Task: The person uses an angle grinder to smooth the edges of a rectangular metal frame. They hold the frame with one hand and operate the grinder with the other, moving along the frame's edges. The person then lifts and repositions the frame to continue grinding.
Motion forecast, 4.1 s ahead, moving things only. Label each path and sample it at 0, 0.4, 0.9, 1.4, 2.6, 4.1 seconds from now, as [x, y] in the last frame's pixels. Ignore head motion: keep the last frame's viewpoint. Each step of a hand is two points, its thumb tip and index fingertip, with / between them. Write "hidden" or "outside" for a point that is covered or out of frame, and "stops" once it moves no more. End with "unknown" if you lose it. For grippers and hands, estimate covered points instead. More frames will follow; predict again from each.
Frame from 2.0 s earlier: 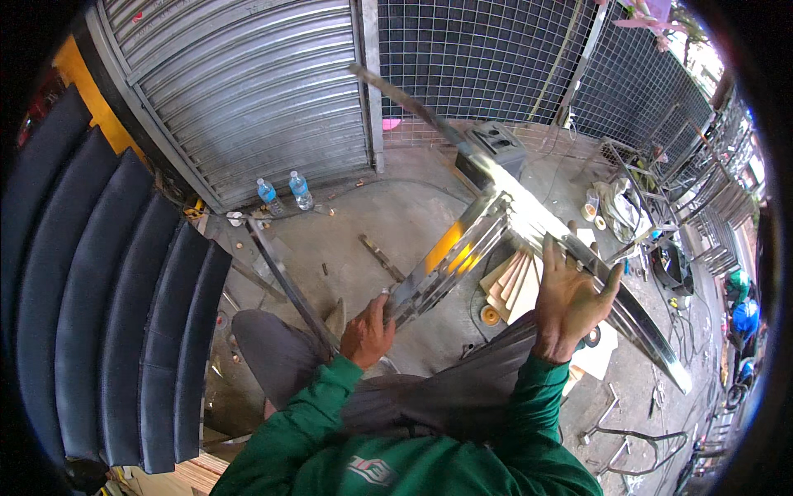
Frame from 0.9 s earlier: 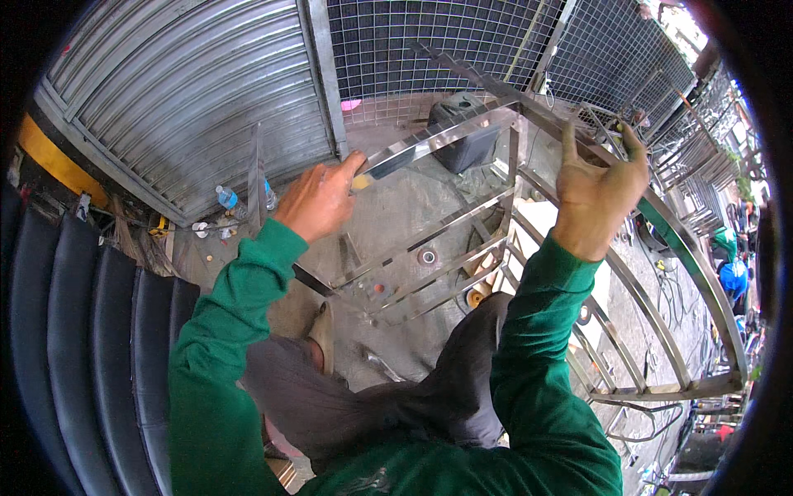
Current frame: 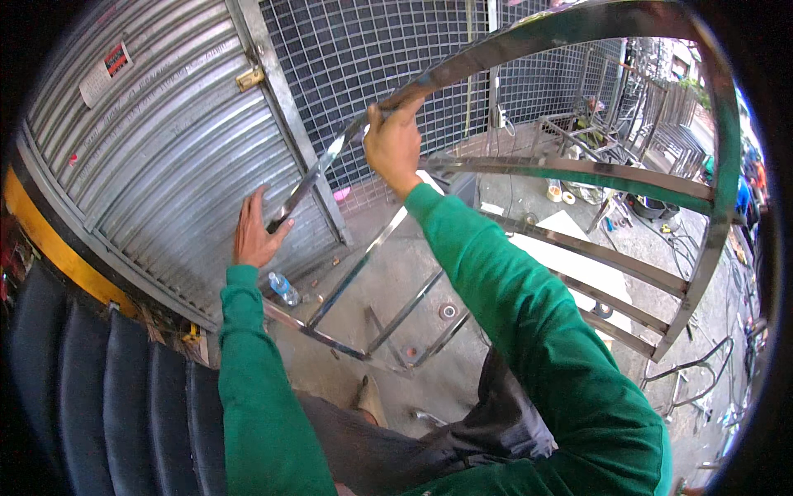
stainless steel chair frame: [465, 205] [493, 239] [542, 288] [556, 294] [358, 287] [477, 295]
left hand: [290, 213]/[269, 181] [681, 225]/[691, 79] unknown
right hand: [373, 110]/[406, 98] [314, 129]/[338, 110] [298, 178]/[320, 148] [476, 422]/[465, 402] [439, 298]/[434, 300] [525, 300]/[525, 303]

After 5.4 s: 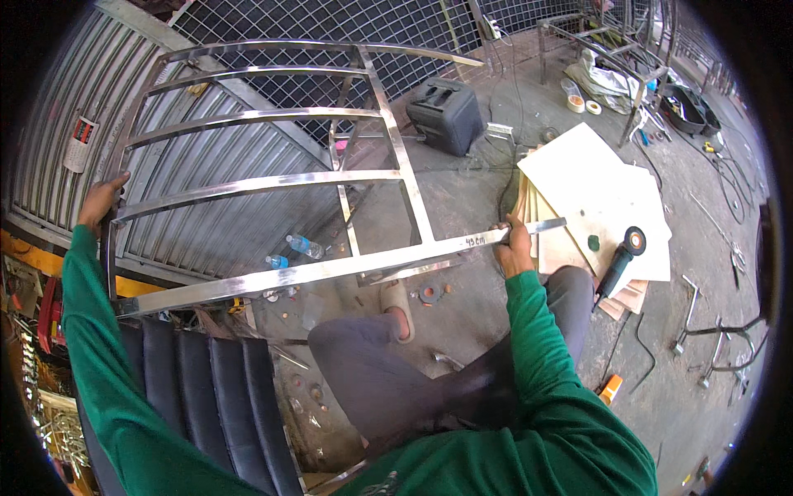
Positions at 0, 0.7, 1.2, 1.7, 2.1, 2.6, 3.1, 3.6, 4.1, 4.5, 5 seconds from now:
stainless steel chair frame: [347, 177] [354, 199] [376, 220] [350, 239] [348, 264] [348, 281] [356, 278] [350, 270] stops
teal and black angle grinder: [619, 263] [619, 263] [619, 263] [619, 263] [619, 263] [619, 263] [619, 263] [619, 263] [625, 259] [625, 262] [657, 213]
left hand: [123, 179]/[119, 195] [136, 226]/[123, 228] [173, 267]/[171, 259] [185, 294]/[174, 295] [202, 321]/[193, 323] [231, 339]/[224, 338] [292, 339]/[279, 333] [395, 350]/[386, 352] [509, 357]/[490, 359] [500, 346]/[492, 342] [530, 333]/[521, 327]
right hand: [509, 213]/[509, 218] [557, 212]/[556, 225] [563, 240]/[578, 220] [563, 218]/[568, 232] [546, 230]/[550, 243] [540, 235]/[544, 247] [536, 240]/[529, 252] [648, 260]/[656, 260] [605, 270]/[620, 282] [608, 276]/[618, 282] [632, 224]/[647, 218]

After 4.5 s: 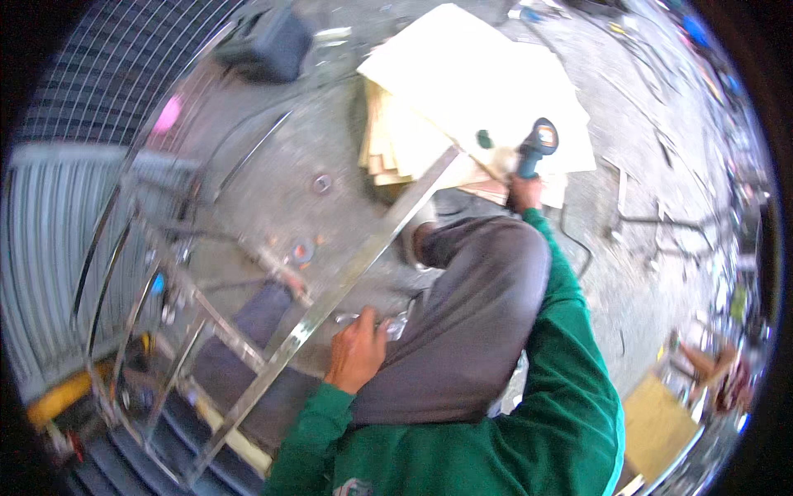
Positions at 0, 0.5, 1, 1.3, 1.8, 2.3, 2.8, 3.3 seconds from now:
teal and black angle grinder: [532, 155] [580, 103] [530, 120] [657, 186] [667, 251] [538, 204] [499, 243] [501, 237]
left hand: [387, 324]/[375, 321] [412, 326]/[396, 319] [443, 289]/[421, 252] [413, 311]/[396, 289] [484, 358]/[429, 328] [499, 314]/[487, 270] [472, 359]/[486, 292] [488, 340]/[495, 291]
right hand: [513, 175]/[527, 179] [544, 122]/[565, 111] [488, 144]/[513, 116] [593, 164]/[629, 143] [631, 245]/[647, 216] [531, 251]/[534, 214] [496, 242]/[480, 219] [485, 247]/[484, 233]

